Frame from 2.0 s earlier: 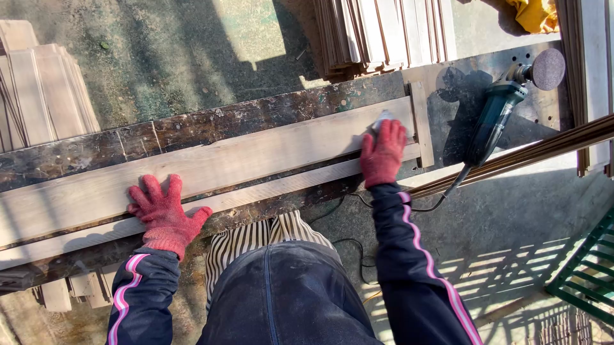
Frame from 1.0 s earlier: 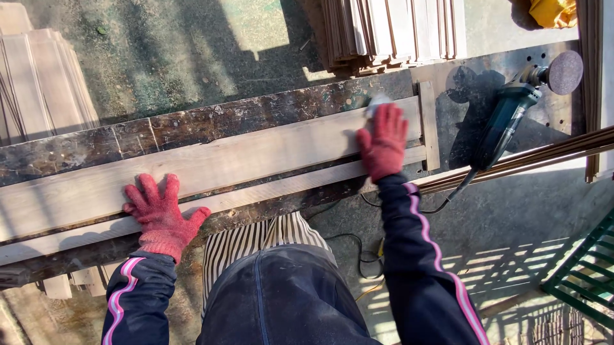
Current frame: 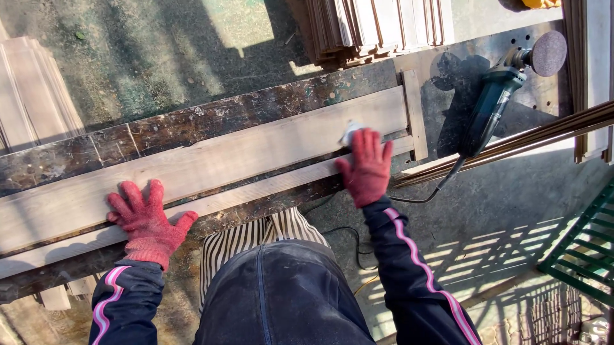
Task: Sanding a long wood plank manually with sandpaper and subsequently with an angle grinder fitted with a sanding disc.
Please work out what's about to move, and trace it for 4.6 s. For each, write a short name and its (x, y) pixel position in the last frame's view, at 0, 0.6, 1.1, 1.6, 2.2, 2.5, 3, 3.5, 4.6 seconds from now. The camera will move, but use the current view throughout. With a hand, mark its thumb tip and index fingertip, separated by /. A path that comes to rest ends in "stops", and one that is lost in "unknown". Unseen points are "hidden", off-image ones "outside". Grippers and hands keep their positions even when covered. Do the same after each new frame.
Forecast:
folded grey-white sandpaper piece: (354, 135) (336, 139) (326, 153) (329, 143) (393, 113) (393, 122) (369, 126) (347, 135) (233, 162)
right hand: (335, 157)/(357, 130) (333, 148)/(333, 137) (322, 163)/(319, 150) (334, 149)/(331, 137) (382, 127)/(386, 115) (383, 134)/(386, 123) (366, 135)/(369, 128) (341, 144)/(342, 137) (222, 201)/(220, 170)

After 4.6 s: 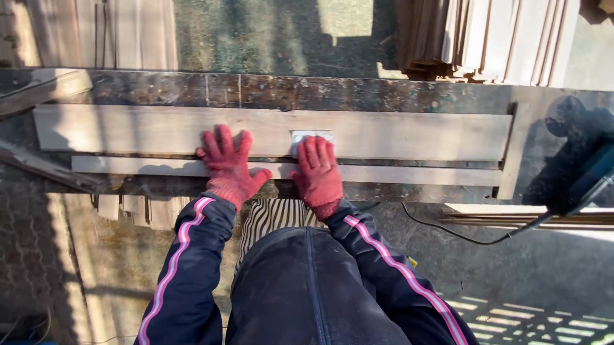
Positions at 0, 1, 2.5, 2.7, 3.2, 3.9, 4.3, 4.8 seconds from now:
folded grey-white sandpaper piece: (312, 141) (350, 151) (161, 101) (45, 105) (149, 97) (84, 101) (155, 109) (131, 92)
left hand: (268, 176)/(245, 135) (77, 166)/(49, 149) (50, 151)/(41, 132) (55, 153)/(45, 130) (43, 150)/(29, 128) (38, 149)/(29, 127) (45, 149)/(34, 127) (42, 148)/(35, 127)
right hand: (289, 175)/(299, 145) (334, 164)/(348, 152) (144, 129)/(164, 101) (30, 160)/(36, 112) (132, 120)/(154, 96) (71, 126)/(84, 101) (137, 121)/(165, 110) (117, 112)/(133, 93)

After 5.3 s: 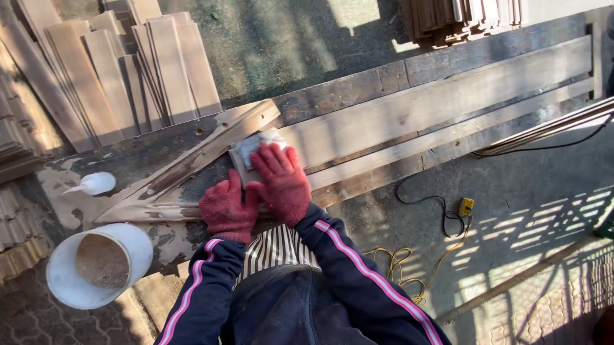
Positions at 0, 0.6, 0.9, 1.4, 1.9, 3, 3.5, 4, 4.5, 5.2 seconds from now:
folded grey-white sandpaper piece: (261, 148) (302, 139) (445, 76) (266, 159) (338, 118) (342, 123) (344, 128) (350, 136) (255, 162) (239, 156)
right hand: (246, 186)/(252, 154) (291, 181)/(301, 141) (423, 95)/(440, 75) (264, 213)/(262, 167) (309, 157)/(328, 124) (317, 153)/(330, 127) (317, 159)/(332, 134) (352, 169)/(345, 150) (280, 197)/(260, 170) (265, 197)/(240, 169)

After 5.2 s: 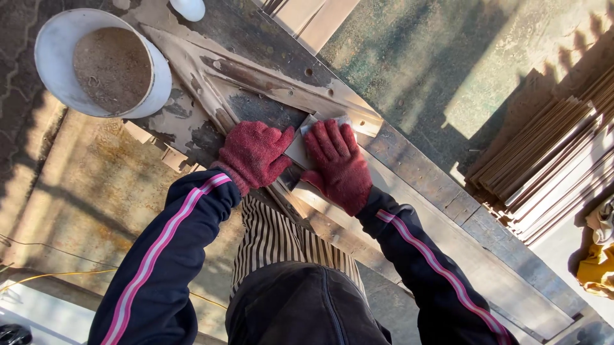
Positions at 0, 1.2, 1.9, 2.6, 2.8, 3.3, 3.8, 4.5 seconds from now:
folded grey-white sandpaper piece: (324, 127) (322, 123) (328, 135) (340, 179) (433, 227) (329, 187) (352, 176) (331, 178)
left hand: (292, 156)/(297, 127) (292, 156)/(294, 128) (284, 166)/(292, 138) (287, 167)/(289, 137) (286, 162)/(290, 134) (286, 164)/(288, 136) (286, 169)/(285, 139) (284, 168)/(285, 141)
right hand: (299, 186)/(308, 137) (296, 186)/(308, 136) (271, 158)/(304, 126) (272, 186)/(308, 156) (399, 223)/(431, 214) (259, 196)/(300, 166) (300, 181)/(346, 164) (269, 191)/(299, 158)

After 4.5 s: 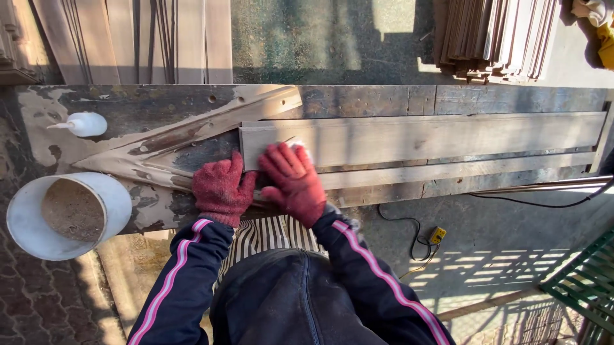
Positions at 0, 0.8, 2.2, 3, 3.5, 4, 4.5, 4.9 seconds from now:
folded grey-white sandpaper piece: (295, 151) (358, 141) (243, 125) (277, 136) (243, 132) (264, 131) (253, 131) (250, 133)
left hand: (254, 173)/(238, 153) (252, 170)/(237, 150) (247, 164)/(237, 171) (240, 160)/(235, 172) (233, 157)/(227, 167) (234, 159)/(230, 167) (237, 160)/(232, 167) (238, 163)/(233, 169)
right hand: (258, 197)/(259, 156) (344, 192)/(336, 157) (241, 188)/(225, 152) (275, 189)/(257, 155) (252, 198)/(238, 161) (263, 193)/(248, 155) (246, 195)/(235, 158) (239, 195)/(231, 159)

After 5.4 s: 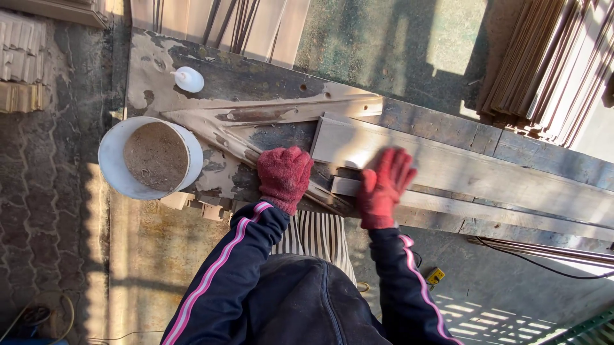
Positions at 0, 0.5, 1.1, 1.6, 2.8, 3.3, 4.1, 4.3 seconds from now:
folded grey-white sandpaper piece: hidden hidden (366, 151) (351, 139) (344, 135) (359, 120) (363, 145) (373, 144)
right hand: (360, 170)/(387, 148) (441, 165)/(464, 152) (323, 176)/(335, 147) (311, 174)/(315, 145) (305, 169)/(312, 139) (316, 145)/(333, 111) (320, 164)/(342, 134) (331, 171)/(347, 139)

